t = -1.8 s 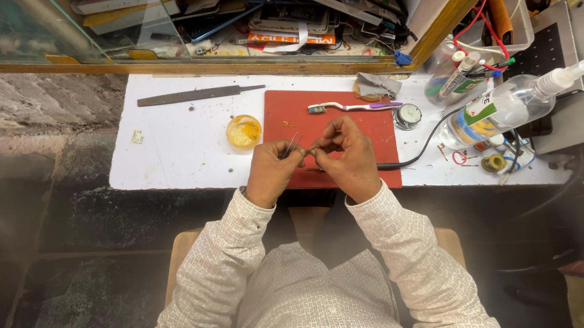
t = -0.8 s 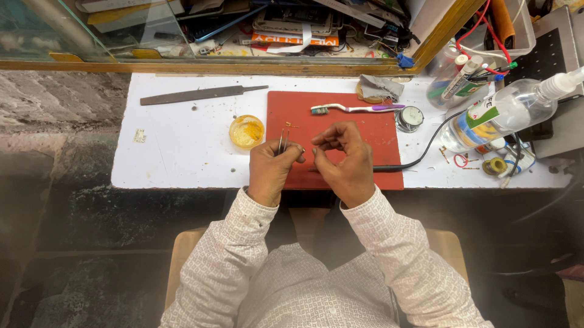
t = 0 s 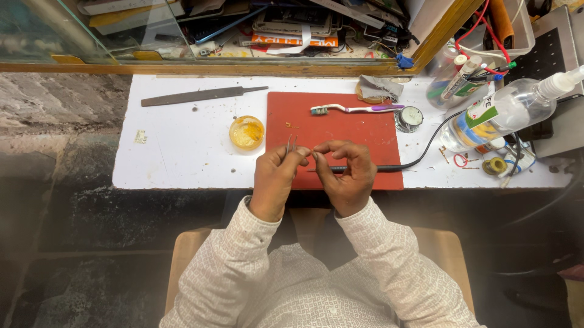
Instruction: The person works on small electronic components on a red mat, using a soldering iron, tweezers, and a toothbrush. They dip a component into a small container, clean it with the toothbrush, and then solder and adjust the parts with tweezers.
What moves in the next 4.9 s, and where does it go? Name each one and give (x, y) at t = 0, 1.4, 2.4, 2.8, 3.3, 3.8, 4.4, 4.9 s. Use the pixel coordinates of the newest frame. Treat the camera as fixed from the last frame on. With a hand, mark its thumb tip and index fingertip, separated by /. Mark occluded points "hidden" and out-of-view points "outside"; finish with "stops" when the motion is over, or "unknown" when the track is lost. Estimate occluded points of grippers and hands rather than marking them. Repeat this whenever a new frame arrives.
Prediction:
curved metal tweezers: (288, 149) (291, 176) (290, 174) (286, 174) (290, 172) (290, 169) stops
tiny electronic component: (310, 152) (315, 169) (312, 166) (305, 166) (307, 166) stops
left hand: (299, 153)/(307, 155) (302, 174)/(308, 175) (300, 173)/(305, 173) (295, 170)/(294, 171) (297, 169)/(295, 168) (299, 167)/(299, 167) stops
right hand: (317, 154)/(337, 152) (320, 170)/(342, 171) (323, 169)/(343, 167) (364, 172)/(387, 171) (409, 182)/(438, 181) (488, 168)/(513, 178) (462, 54)/(473, 43) (460, 43)/(470, 29)

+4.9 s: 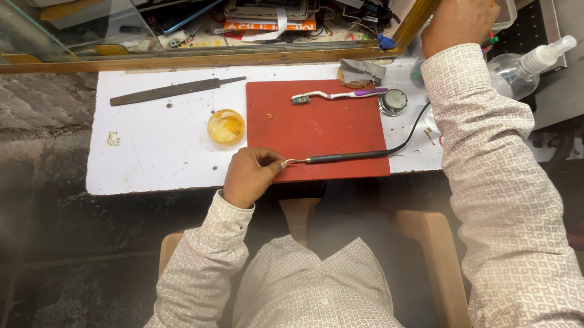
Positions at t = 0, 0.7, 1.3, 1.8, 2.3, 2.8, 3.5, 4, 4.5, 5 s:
curved metal tweezers: (276, 164) (277, 164) (274, 169) (280, 179) (284, 182) stops
slim metal scalpel-like tool: hidden hidden (371, 230) (330, 223) (331, 221) (334, 221) stops
tiny electronic component: (294, 160) (293, 161) (294, 162) (305, 171) (308, 174) stops
left hand: (283, 163)/(283, 162) (281, 163)/(280, 162) (283, 167)/(282, 166) (291, 178)/(292, 174) (296, 181)/(297, 177) (296, 183)/(297, 179) stops
right hand: (443, 22)/(453, 6) (518, 141)/(515, 135) (380, 211)/(371, 202) (318, 173)/(310, 174) (315, 173)/(313, 177) stops

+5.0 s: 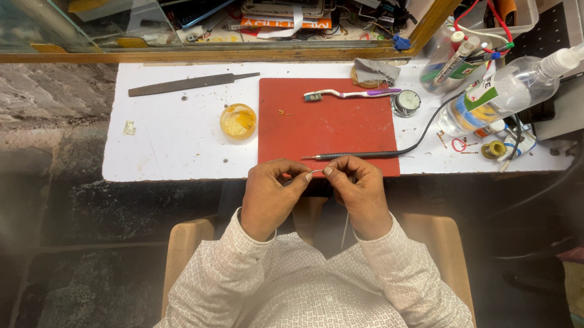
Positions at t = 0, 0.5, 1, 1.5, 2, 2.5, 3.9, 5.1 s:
curved metal tweezers: (297, 177) (297, 176) (284, 168) stops
slim metal scalpel-like tool: (348, 215) (348, 215) (342, 252) (338, 268) (357, 249) (362, 222) (348, 186) (345, 188)
tiny electronic component: (322, 170) (321, 169) (304, 159) stops
left hand: (309, 175)/(310, 175) (306, 175)/(307, 173) (293, 163)/(291, 161) stops
right hand: (328, 171)/(326, 174) (330, 168)/(326, 173) (333, 216)/(332, 208) (328, 253)/(314, 263) (361, 232)/(338, 248) (364, 220)/(351, 214) (335, 180)/(337, 175) (333, 181)/(334, 177)

